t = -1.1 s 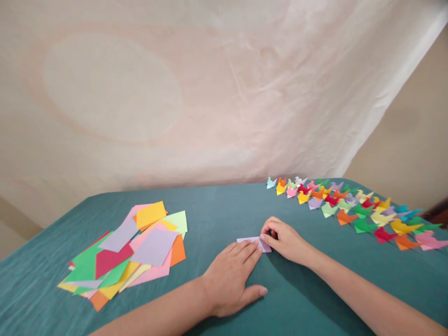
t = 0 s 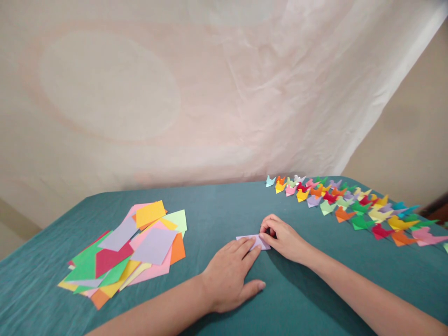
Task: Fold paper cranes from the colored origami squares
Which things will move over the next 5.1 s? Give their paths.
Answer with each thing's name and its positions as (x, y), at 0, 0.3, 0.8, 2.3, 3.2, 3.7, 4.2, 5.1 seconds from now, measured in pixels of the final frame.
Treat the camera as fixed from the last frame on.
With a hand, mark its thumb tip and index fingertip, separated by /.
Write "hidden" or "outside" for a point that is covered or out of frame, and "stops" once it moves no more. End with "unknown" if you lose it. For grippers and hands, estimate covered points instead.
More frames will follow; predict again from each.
left hand: (267, 288)/(264, 249) (262, 279)/(261, 246) (258, 272)/(260, 245) (259, 279)/(259, 246) (258, 280)/(259, 246) (256, 277)/(260, 253) (251, 279)/(244, 257) (245, 253)/(249, 242)
right hand: (264, 234)/(264, 236) (265, 235)/(263, 235) (265, 234)/(261, 232) (274, 254)/(274, 258) (267, 254)/(260, 251) (266, 257)/(263, 254) (267, 256)/(266, 256) (272, 249)/(264, 253)

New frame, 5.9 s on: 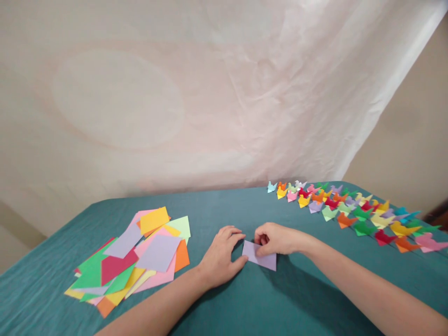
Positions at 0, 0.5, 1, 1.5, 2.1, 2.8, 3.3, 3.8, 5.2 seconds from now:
lavender folded origami paper: (260, 256) (259, 252) (264, 232) (261, 239) (263, 245) (263, 246) (264, 247) (263, 247) (264, 242)
left hand: (245, 259)/(247, 239) (255, 247)/(255, 253) (259, 241)/(252, 221) (258, 240)/(260, 233) (259, 241)/(261, 238) (260, 240)/(263, 239) (260, 241)/(263, 239) (259, 241)/(263, 239) (259, 241)/(259, 237)
right hand: (259, 256)/(258, 251) (261, 250)/(267, 257) (269, 231)/(272, 243) (268, 237)/(267, 243) (276, 234)/(271, 227) (277, 237)/(271, 232) stops

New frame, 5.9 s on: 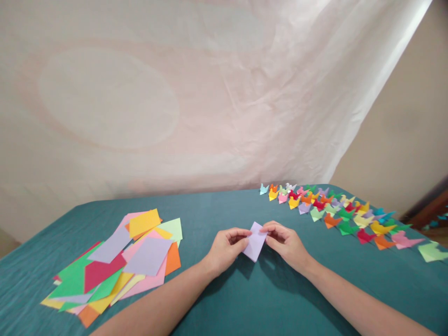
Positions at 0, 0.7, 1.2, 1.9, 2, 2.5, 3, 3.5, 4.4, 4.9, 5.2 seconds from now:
right hand: (266, 238)/(261, 235) (265, 238)/(260, 237) (263, 242)/(258, 241) (265, 235)/(259, 234) (265, 235)/(259, 234) (264, 238)/(258, 239) (263, 237)/(258, 237) (263, 239)/(257, 240) (263, 239)/(257, 240) (263, 242)/(259, 249) (261, 245)/(259, 247)

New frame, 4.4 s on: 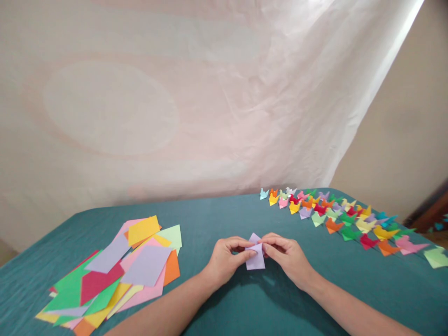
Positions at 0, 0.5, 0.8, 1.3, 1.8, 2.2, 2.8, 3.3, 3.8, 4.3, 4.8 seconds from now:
left hand: (256, 254)/(257, 248) (253, 248)/(255, 249) (252, 246)/(254, 248) (251, 246)/(250, 239) (256, 252)/(255, 246) (256, 251)/(253, 251) (254, 250)/(252, 257) (255, 251)/(254, 257) (254, 248)/(253, 254) (253, 247)/(252, 253) (249, 241)/(249, 247)
right hand: (264, 246)/(258, 247) (264, 250)/(259, 257) (261, 253)/(260, 255) (260, 251)/(260, 244) (261, 249)/(259, 254) (265, 246)/(263, 251) (265, 248)/(264, 254) (264, 249)/(262, 255) (258, 254)/(263, 263) (258, 251)/(261, 262) (258, 254)/(259, 258)

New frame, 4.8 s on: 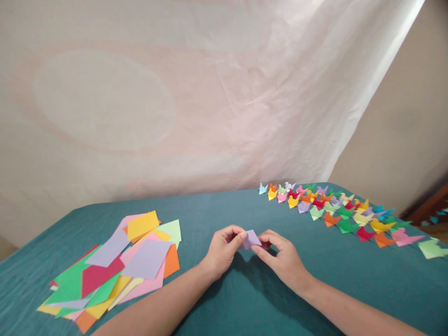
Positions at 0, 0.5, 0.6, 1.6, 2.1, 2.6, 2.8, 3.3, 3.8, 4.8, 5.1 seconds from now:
lavender folded origami paper: (251, 240) (251, 240) (250, 240) (251, 243) (249, 239) (249, 239) (251, 246) (253, 243) (252, 246) stops
left hand: (247, 234)/(247, 240) (249, 235)/(249, 241) (249, 235)/(248, 241) (251, 238)/(249, 245) (248, 234)/(247, 242) (249, 235)/(247, 242) (252, 239)/(250, 245) (251, 238)/(250, 245) (254, 242)/(252, 249) (254, 244)/(255, 250) (254, 243)/(256, 249)
right hand: (256, 247)/(257, 250) (258, 243)/(258, 252) (258, 243)/(258, 252) (256, 243)/(256, 252) (257, 241)/(258, 251) (257, 241)/(258, 248) (257, 241)/(257, 246) (258, 238)/(258, 245) (258, 239)/(256, 246) (261, 243)/(259, 248) (260, 244)/(257, 248)

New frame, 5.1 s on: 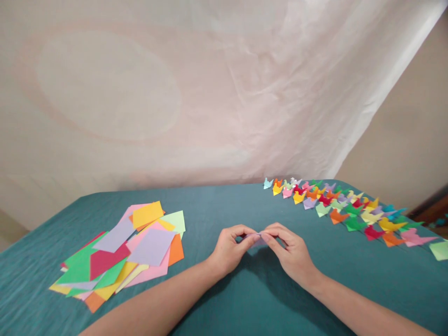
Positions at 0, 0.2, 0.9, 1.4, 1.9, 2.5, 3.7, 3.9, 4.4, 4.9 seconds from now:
lavender folded origami paper: (258, 240) (258, 239) (259, 238) (260, 240) (258, 242) (255, 244) (253, 233) (253, 233) (253, 235) (254, 226)
left hand: (259, 236)/(260, 242) (259, 237)/(260, 242) (260, 239)/(261, 243) (261, 242)/(263, 244) (259, 240)/(262, 243) (258, 239)/(259, 243) (255, 229)/(252, 233) (255, 230)/(253, 234) (253, 231)/(252, 230) (253, 235)/(254, 220)
right hand: (266, 237)/(262, 241) (266, 237)/(261, 241) (267, 237)/(262, 241) (266, 237)/(263, 240) (265, 236)/(261, 239) (262, 236)/(262, 245) (256, 237)/(259, 249) (256, 238)/(263, 249) (262, 231)/(257, 233) (266, 226)/(261, 226)

